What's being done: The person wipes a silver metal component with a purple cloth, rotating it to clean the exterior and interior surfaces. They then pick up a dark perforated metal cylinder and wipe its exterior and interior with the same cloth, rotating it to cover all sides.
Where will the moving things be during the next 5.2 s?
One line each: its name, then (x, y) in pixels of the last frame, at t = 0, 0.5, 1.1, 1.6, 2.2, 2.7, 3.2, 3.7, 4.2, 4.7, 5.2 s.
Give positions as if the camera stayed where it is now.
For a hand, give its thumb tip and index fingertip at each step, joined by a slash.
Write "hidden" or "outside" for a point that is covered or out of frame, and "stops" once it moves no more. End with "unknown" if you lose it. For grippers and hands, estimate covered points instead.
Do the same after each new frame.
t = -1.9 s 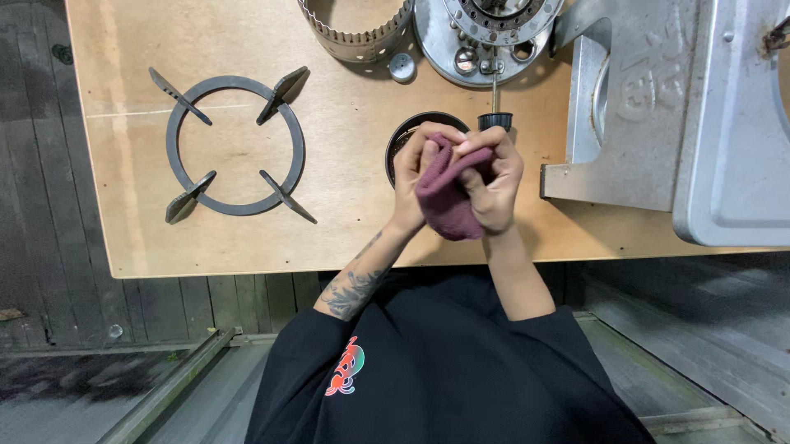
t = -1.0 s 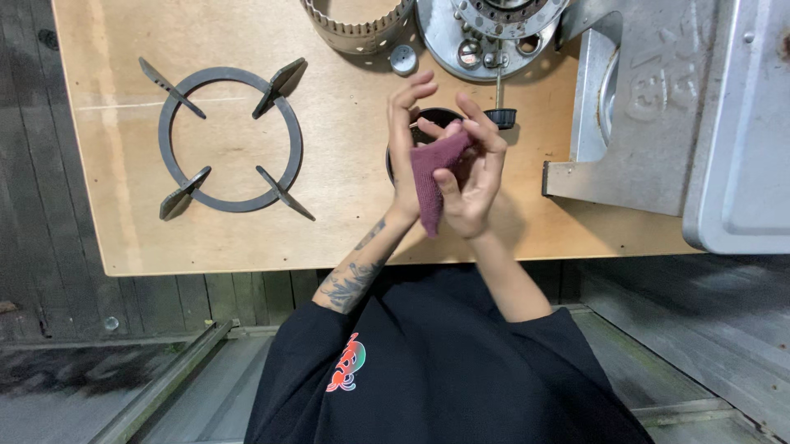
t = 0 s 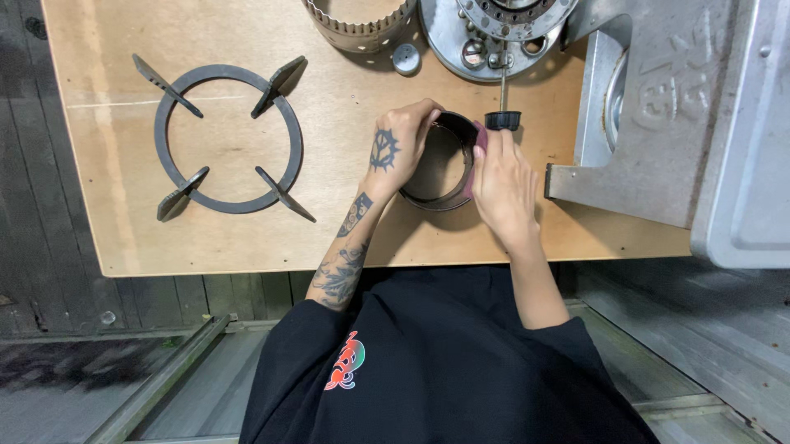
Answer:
purple cloth: (476, 154) (467, 136) (506, 170) (426, 125) (408, 203) (449, 195) (459, 202) (479, 131) (410, 136) (430, 160) (415, 216)
left hand: (437, 110)/(437, 115) (439, 114)/(441, 117) (402, 175)/(396, 89) (429, 225)/(400, 117) (430, 221)/(400, 118) (430, 217)/(402, 117) unknown
right hand: (476, 150)/(484, 138) (468, 137)/(477, 129) (512, 164)/(515, 135) (422, 143)/(417, 114) (428, 224)/(396, 204) (452, 212)/(441, 187) (466, 220)/(450, 202) (479, 143)/(469, 122) (409, 171)/(398, 151) (423, 156)/(422, 142) (421, 231)/(411, 219)

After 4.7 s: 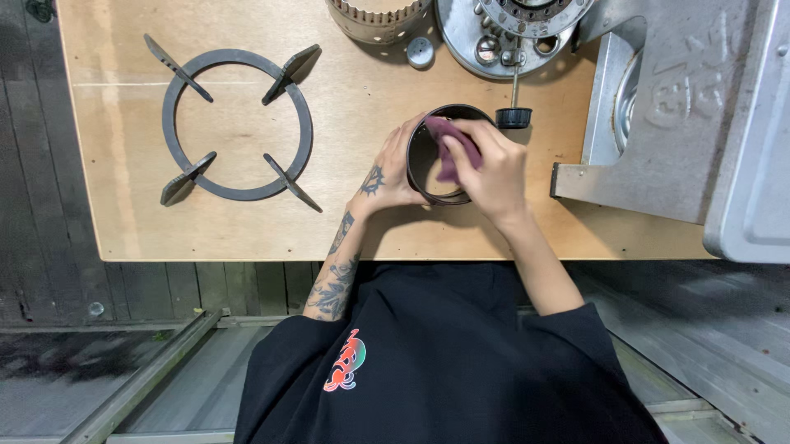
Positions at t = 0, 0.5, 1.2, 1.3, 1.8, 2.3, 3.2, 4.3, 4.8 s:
purple cloth: (452, 146) (432, 202) (500, 130) (504, 142) (500, 124) (408, 181) (473, 204) (432, 191) (477, 139)
right hand: (445, 142)/(445, 128) (438, 218)/(428, 205) (515, 154)/(491, 130) (518, 168)/(498, 144) (502, 121)/(501, 99) (424, 196)/(405, 181) (473, 212)/(472, 197) (436, 196)/(434, 185) (478, 159)/(474, 143)

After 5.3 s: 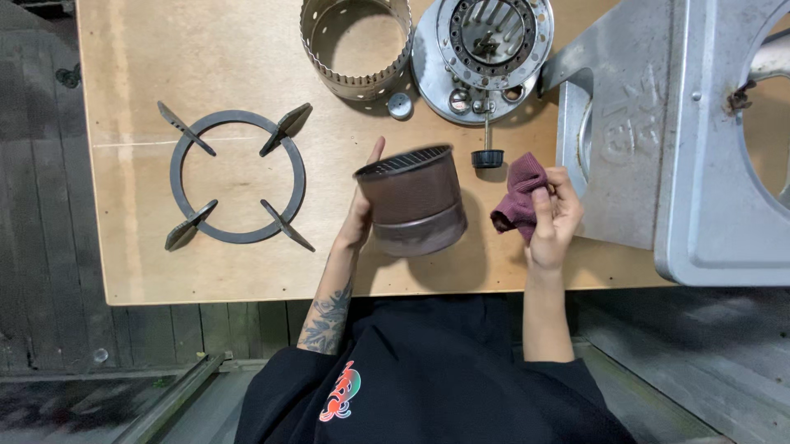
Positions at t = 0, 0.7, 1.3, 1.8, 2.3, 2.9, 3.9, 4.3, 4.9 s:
purple cloth: (520, 195) (495, 187) (464, 235) (474, 220) (505, 189) (415, 210) (313, 201) (284, 225) (305, 211)
dark perforated metal cylinder: (412, 201) (416, 183) (446, 191) (409, 168) (421, 176) (424, 183) (305, 203) (291, 230) (306, 237)
left hand: (366, 208)/(377, 150) (366, 173)/(371, 177) (411, 192)/(407, 177) (383, 187)/(380, 175) (408, 197)/(399, 183) (386, 196)/(402, 192) (267, 223)/(300, 216) (287, 244)/(295, 239) (278, 224)/(290, 233)
right hand: (534, 190)/(532, 181) (496, 197)/(495, 172) (458, 268)/(447, 206) (472, 222)/(479, 194) (510, 191)/(516, 167) (411, 231)/(403, 194) (316, 247)/(282, 219) (300, 225)/(268, 209) (311, 211)/(297, 205)

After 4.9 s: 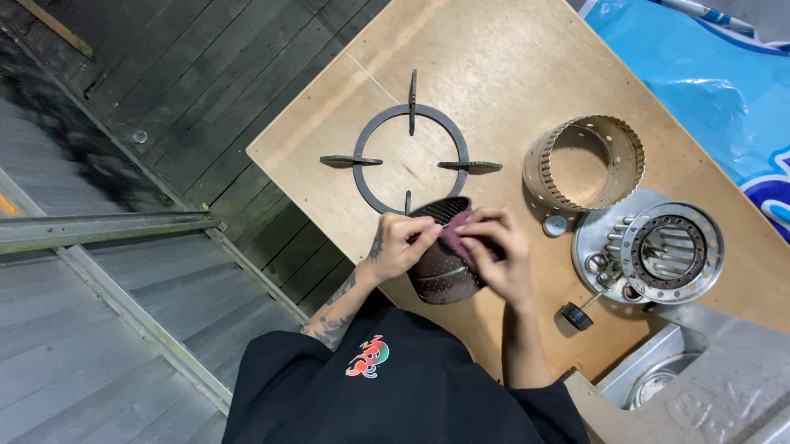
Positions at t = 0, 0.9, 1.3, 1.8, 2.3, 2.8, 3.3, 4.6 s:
purple cloth: (464, 236) (539, 271) (587, 286) (570, 300) (556, 311) (583, 335) (550, 332) hidden
dark perforated metal cylinder: (446, 252) (571, 249) (524, 213) (556, 253) (547, 243) (553, 271) (537, 263) (522, 273)
left hand: (441, 227)/(432, 235) (540, 270)/(537, 193) (483, 202)/(503, 212) (529, 281)/(530, 231) (526, 291)/(529, 215) (528, 299)/(547, 228) (497, 278)/(552, 235) (477, 287)/(547, 247)
right hand: (466, 239)/(465, 227) (589, 268)/(583, 244) (598, 295)/(607, 289) (507, 270)/(524, 262) (575, 310)/(573, 294) (601, 345)/(605, 332) (563, 341)/(566, 333) (530, 299)/(524, 284)

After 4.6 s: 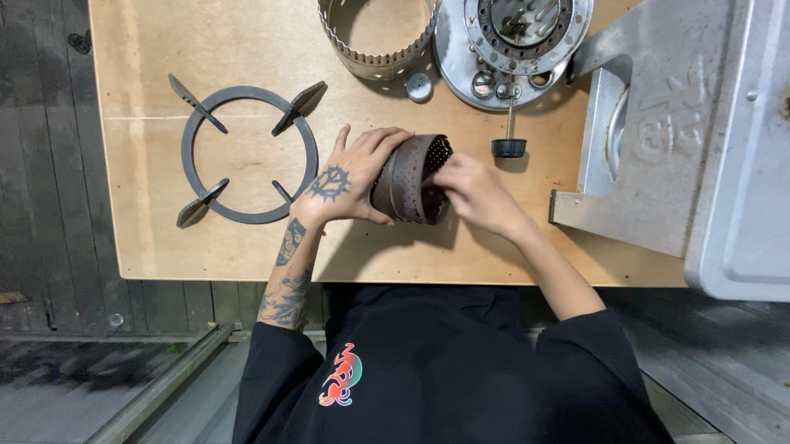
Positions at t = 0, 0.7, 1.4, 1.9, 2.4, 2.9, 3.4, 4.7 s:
purple cloth: hidden (521, 201) (507, 206) (518, 183) (497, 236) (487, 220) (524, 215) (530, 214)
dark perforated metal cylinder: (412, 179) (408, 168) (455, 168) (440, 174) (457, 189) (444, 182) (459, 206) (463, 201)
left hand: (386, 229)/(409, 132) (395, 212)/(388, 144) (410, 179)/(392, 140) (394, 170)/(415, 181) (399, 160)/(401, 143) (383, 145)/(409, 136) (413, 155)/(421, 173) (416, 159)/(418, 168)
right hand: (451, 190)/(432, 182) (537, 179)/(534, 170) (521, 187)/(512, 158) (521, 163)/(529, 148) (496, 189)/(491, 174) (481, 177)/(479, 165) (501, 191)/(492, 161) (511, 199)/(496, 165)

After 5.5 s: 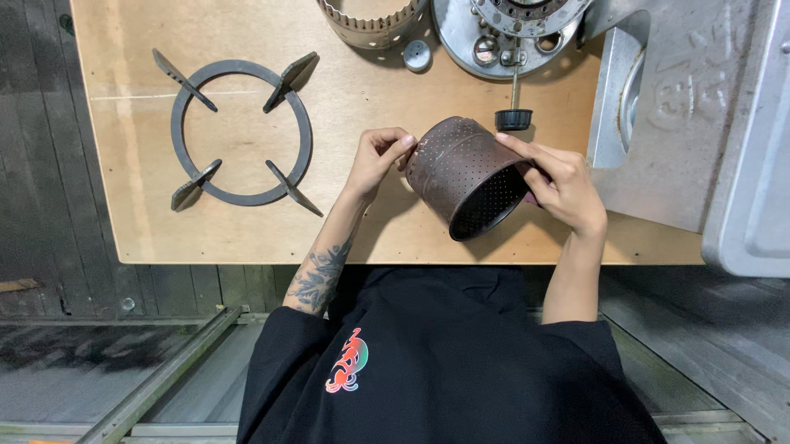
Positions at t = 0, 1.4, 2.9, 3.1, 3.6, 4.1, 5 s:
purple cloth: (535, 191) (523, 158) (500, 125) (505, 136) (500, 151) (476, 143) (462, 173)
dark perforated metal cylinder: (468, 176) (447, 165) (442, 133) (440, 131) (442, 142) (436, 137) (433, 131)
left hand: (413, 139)/(415, 152) (412, 157)/(412, 150) (433, 178)/(389, 134) (439, 177)/(389, 121) (438, 166)/(390, 107) (423, 157)/(385, 105) (408, 144)/(381, 99)
right hand: (533, 171)/(503, 136) (510, 153)/(500, 118) (497, 136)/(503, 111) (485, 150)/(504, 117) (479, 153)/(502, 135) (465, 154)/(464, 134) (456, 193)/(447, 176)

